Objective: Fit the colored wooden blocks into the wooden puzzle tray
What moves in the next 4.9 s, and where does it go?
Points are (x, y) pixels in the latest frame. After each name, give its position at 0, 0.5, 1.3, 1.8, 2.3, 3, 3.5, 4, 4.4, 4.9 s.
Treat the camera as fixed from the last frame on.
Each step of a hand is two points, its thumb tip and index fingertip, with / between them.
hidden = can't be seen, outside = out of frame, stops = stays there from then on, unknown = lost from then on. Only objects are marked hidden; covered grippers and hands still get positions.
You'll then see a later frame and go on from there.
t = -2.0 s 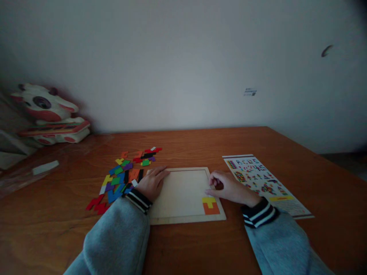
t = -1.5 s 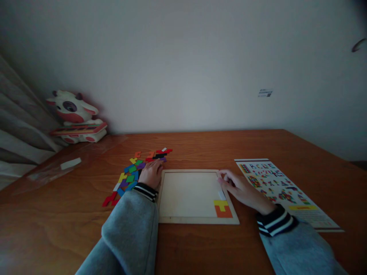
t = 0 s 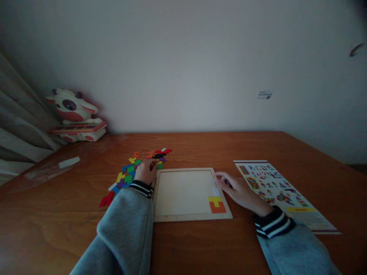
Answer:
green square block: (160, 166) (160, 166) (154, 165) (177, 173) (200, 187) (206, 185) (211, 190) (211, 189) (213, 192) (213, 192)
left hand: (156, 165)/(157, 162) (157, 163)/(154, 162) (157, 165)/(152, 159) (178, 175)/(179, 175) (200, 195)/(198, 186) (195, 190)/(199, 186) stops
right hand: (218, 181)/(214, 177) (218, 182)/(211, 176) (217, 182)/(212, 176) (217, 182)/(212, 179) (205, 190)/(203, 187) (206, 184)/(203, 182) (210, 190)/(206, 187) (210, 183)/(207, 184) (215, 181)/(207, 178) (213, 186)/(207, 179)

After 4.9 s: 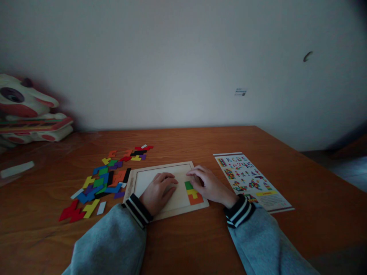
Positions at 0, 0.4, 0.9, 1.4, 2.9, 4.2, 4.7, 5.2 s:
purple stepped block: (143, 157) (143, 157) (140, 159) (137, 161) (182, 185) (197, 185) stops
left hand: (174, 187)/(178, 184) (174, 188)/(178, 184) (148, 167)/(151, 162) (138, 164)/(140, 162) (179, 190)/(182, 180) (176, 189)/(181, 188) stops
right hand: (193, 181)/(187, 175) (189, 180)/(186, 177) (191, 175)/(190, 178) (192, 175)/(190, 179) (186, 183)/(185, 181) (198, 181)/(198, 179) (198, 173)/(199, 175) (202, 170)/(200, 173)

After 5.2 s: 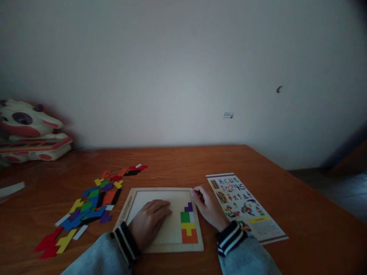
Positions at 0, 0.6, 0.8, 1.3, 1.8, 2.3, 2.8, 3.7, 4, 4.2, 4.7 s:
purple stepped block: (106, 218) (106, 218) hidden hidden hidden (110, 225) (114, 215) (182, 193) (181, 197) stops
left hand: (165, 215)/(172, 214) (159, 209)/(166, 206) (130, 202)/(137, 198) (98, 227)/(110, 219) (100, 226)/(113, 219) (102, 228)/(115, 219) (105, 222)/(116, 211) (177, 197)/(177, 194) (178, 200)/(178, 195) stops
right hand: (193, 193)/(192, 196) (193, 195)/(192, 197) (194, 195)/(193, 196) (194, 194)/(194, 195) (194, 193)/(193, 195) (193, 193)/(192, 195) (193, 192)/(192, 191) (183, 191)/(179, 187) (182, 194)/(180, 194) (182, 196)/(181, 196) (181, 198)/(179, 195)

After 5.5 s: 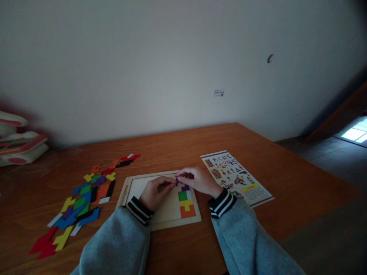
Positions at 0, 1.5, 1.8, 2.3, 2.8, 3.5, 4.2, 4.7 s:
left hand: (174, 185)/(176, 183) (174, 184)/(176, 180) (174, 184)/(176, 178) (174, 188)/(180, 181) (174, 187)/(180, 183) (158, 183)/(162, 177) (116, 183)/(113, 180) (113, 190)/(122, 184)

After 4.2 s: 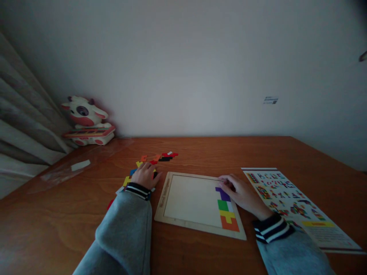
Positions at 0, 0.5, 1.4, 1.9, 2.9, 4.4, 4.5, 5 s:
long black bar block: (158, 176) (160, 176) (204, 187) (213, 193) (217, 197) stops
left hand: (160, 173)/(157, 170) (158, 178)/(164, 174) (203, 187)/(203, 186) (204, 200)/(219, 196) (204, 205)/(221, 203) (206, 205)/(220, 204) stops

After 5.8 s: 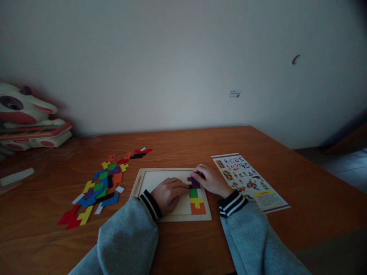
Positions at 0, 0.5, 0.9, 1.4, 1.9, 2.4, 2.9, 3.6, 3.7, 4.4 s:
red wooden block: (148, 150) (148, 150) (148, 150) (148, 150) (148, 150) (148, 150) (148, 150) (153, 154) (153, 154) (157, 157)
left hand: (177, 197)/(190, 194) (178, 196)/(190, 194) (178, 196)/(190, 194) (177, 195)/(188, 192) (176, 195)/(189, 192) (177, 195)/(189, 192) (176, 193)/(188, 188) (150, 158)/(153, 153) (151, 157)/(154, 153) (157, 160)/(160, 157)

